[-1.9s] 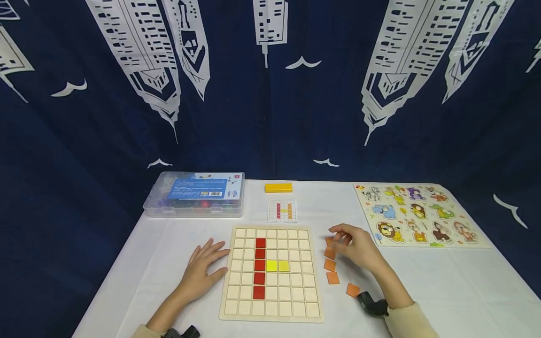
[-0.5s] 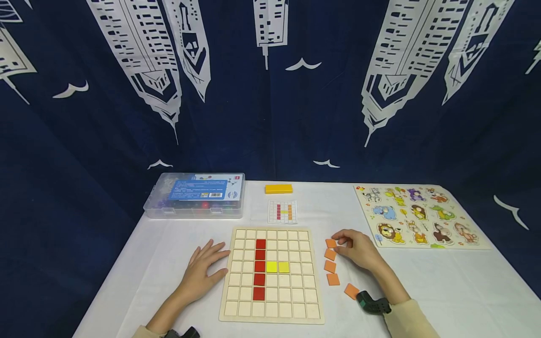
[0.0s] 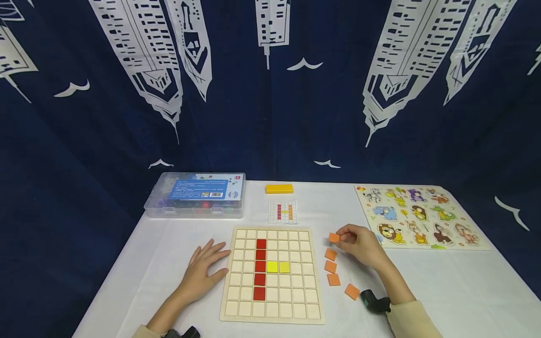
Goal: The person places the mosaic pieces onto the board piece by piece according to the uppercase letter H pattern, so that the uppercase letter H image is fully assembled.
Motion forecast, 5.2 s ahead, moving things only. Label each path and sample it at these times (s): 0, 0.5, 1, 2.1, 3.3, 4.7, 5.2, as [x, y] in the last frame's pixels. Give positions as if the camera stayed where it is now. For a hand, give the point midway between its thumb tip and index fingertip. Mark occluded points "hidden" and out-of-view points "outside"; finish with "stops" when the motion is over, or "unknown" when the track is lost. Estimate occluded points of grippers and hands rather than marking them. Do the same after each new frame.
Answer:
orange square mosaic tile: [334, 238] [296, 239] [294, 245] stops
orange square mosaic tile: [330, 254] [330, 254] [330, 254] [330, 254] [331, 253] [334, 249] [300, 250]
right hand: [341, 240] [306, 240] [303, 247] [344, 248] [339, 255] [343, 252] [311, 252]

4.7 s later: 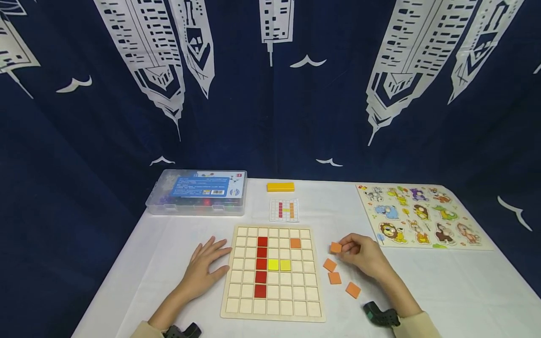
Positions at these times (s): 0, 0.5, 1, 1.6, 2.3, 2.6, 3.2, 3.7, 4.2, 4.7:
orange square mosaic tile: [336, 248] [302, 248] [297, 253] stops
orange square mosaic tile: [330, 265] [330, 265] [330, 265] [330, 265] [330, 265] [329, 264] [331, 261] [331, 261] [320, 255] [298, 264]
right hand: [345, 250] [312, 250] [306, 255] [329, 249] [336, 264] [336, 264] [337, 263] [339, 263] [329, 259] [308, 266]

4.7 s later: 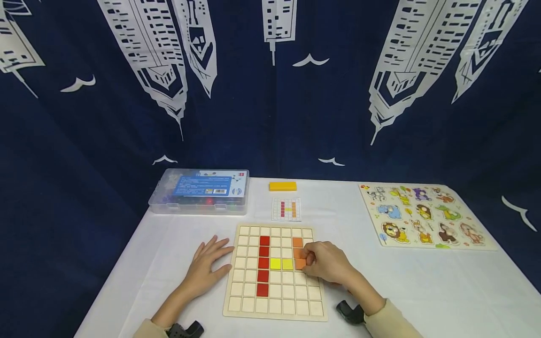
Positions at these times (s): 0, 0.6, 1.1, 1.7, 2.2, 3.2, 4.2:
orange square mosaic tile: [337, 278] [337, 278] [337, 278] [337, 278] [337, 275] [302, 273] [300, 277]
right hand: [310, 266] [339, 266] [346, 277] [345, 277] [345, 277] [312, 277] [360, 283]

